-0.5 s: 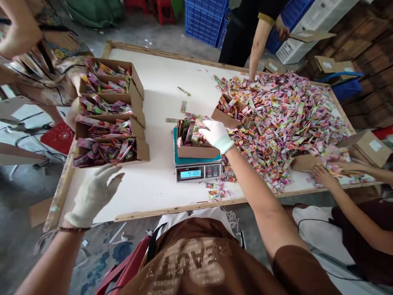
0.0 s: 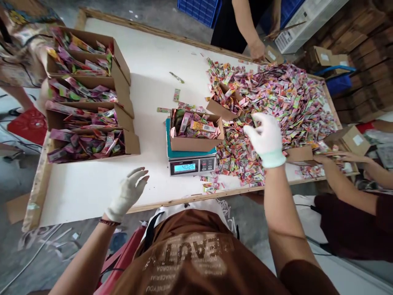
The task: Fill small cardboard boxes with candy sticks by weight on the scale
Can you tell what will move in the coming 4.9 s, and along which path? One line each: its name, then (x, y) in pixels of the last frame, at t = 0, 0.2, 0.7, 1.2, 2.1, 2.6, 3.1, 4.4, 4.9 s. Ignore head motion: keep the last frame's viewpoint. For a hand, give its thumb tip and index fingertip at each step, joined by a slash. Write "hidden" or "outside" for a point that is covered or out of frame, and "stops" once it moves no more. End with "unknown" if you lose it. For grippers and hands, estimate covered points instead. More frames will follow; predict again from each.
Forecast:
small cardboard box of candy sticks: (195, 131) (195, 131) (195, 131) (195, 131) (112, 187) (103, 160) (94, 136) stops
small cardboard box of candy sticks: (225, 101) (225, 101) (225, 101) (225, 101) (220, 108) (194, 138) stops
left hand: (148, 177)/(149, 173) (157, 166)/(158, 161) (195, 145)/(199, 142) (185, 114)/(186, 104) (118, 205)/(133, 200) unknown
right hand: (246, 127)/(252, 114) (206, 128)/(205, 123) (231, 127)/(236, 130) (222, 123)/(224, 126) (235, 127)/(235, 129) (210, 153)/(207, 148) (206, 158)/(207, 135) (257, 141)/(259, 131) (234, 140)/(232, 143)

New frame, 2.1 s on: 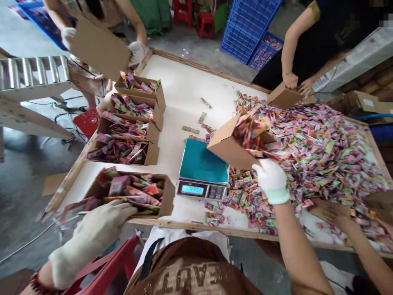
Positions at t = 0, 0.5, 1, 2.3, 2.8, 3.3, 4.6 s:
small cardboard box of candy sticks: (126, 195) (127, 168) (127, 145) stops
small cardboard box of candy sticks: (241, 141) (209, 166) (209, 171) (210, 170) (210, 170) (210, 170) (129, 166)
small cardboard box of candy sticks: hidden (294, 290) (294, 290) (294, 290) (294, 290) (294, 290) (279, 206)
right hand: (253, 164)/(253, 164) (222, 186)/(220, 179) (217, 192)/(223, 169) (277, 189)/(280, 179) (250, 181)/(247, 183) (240, 174)/(241, 165) (278, 220)/(281, 219)

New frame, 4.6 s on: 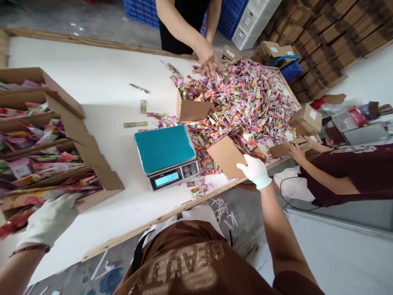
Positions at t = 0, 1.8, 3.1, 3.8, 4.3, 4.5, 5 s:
small cardboard box of candy sticks: (61, 198) (52, 165) stops
small cardboard box of candy sticks: (233, 153) (168, 141) (168, 141) (166, 143) (167, 144) (166, 142) (144, 154)
left hand: (82, 202)/(83, 199) (149, 214)/(146, 209) (182, 152)/(180, 143) (172, 150)/(178, 147) (174, 153)/(178, 153) (173, 152)/(176, 154) (148, 170)/(159, 166)
right hand: (238, 164)/(240, 162) (219, 136)/(218, 142) (214, 147)/(215, 144) (207, 136)/(209, 134) unknown

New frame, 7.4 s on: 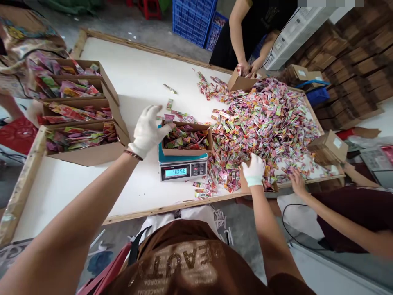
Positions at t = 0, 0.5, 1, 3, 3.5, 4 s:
small cardboard box of candy sticks: (186, 140) (186, 137) (140, 168) (93, 111) stops
small cardboard box of candy sticks: (251, 178) (254, 175) (236, 143) (96, 139) stops
left hand: (170, 123)/(162, 115) (219, 149)/(217, 138) (132, 185)/(140, 185) (209, 117)/(204, 119) (195, 132)/(190, 126) (207, 127)/(200, 129)
right hand: (247, 165)/(251, 161) (254, 178)/(256, 178) (240, 158)/(241, 159) (217, 169)/(219, 166) (213, 177)/(214, 174) (207, 175)/(208, 172)

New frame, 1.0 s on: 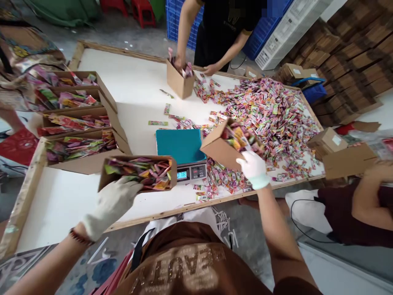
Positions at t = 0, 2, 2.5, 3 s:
small cardboard box of candy sticks: (139, 174) (90, 121) stops
small cardboard box of candy sticks: (232, 144) (93, 148) stops
left hand: (132, 191)/(140, 191) (203, 120)/(199, 122) (191, 136)/(186, 129) (202, 131)/(196, 133)
right hand: (238, 158)/(239, 159) (217, 171)/(218, 167) (213, 179)/(214, 176) (207, 177)/(208, 174)

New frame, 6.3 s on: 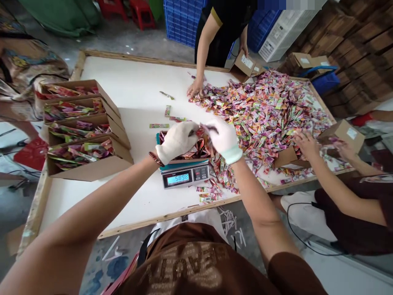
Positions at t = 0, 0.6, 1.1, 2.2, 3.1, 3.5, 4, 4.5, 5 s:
small cardboard box of candy sticks: (291, 159) (291, 159) (291, 159) (291, 159) (291, 159) (291, 159) (258, 182) stops
left hand: (197, 135)/(197, 135) (191, 143)/(192, 137) (152, 170)/(153, 166) (140, 187)/(140, 182) (148, 187)/(149, 183) (158, 165)/(160, 161) (194, 154)/(197, 148) (201, 141)/(200, 141) (201, 145)/(189, 150)
right hand: (210, 128)/(203, 129) (211, 137)/(217, 137) (201, 140)/(205, 144) (205, 137)/(204, 139) (190, 157)/(186, 156) (245, 141)/(247, 133) (256, 187)/(263, 185) unknown

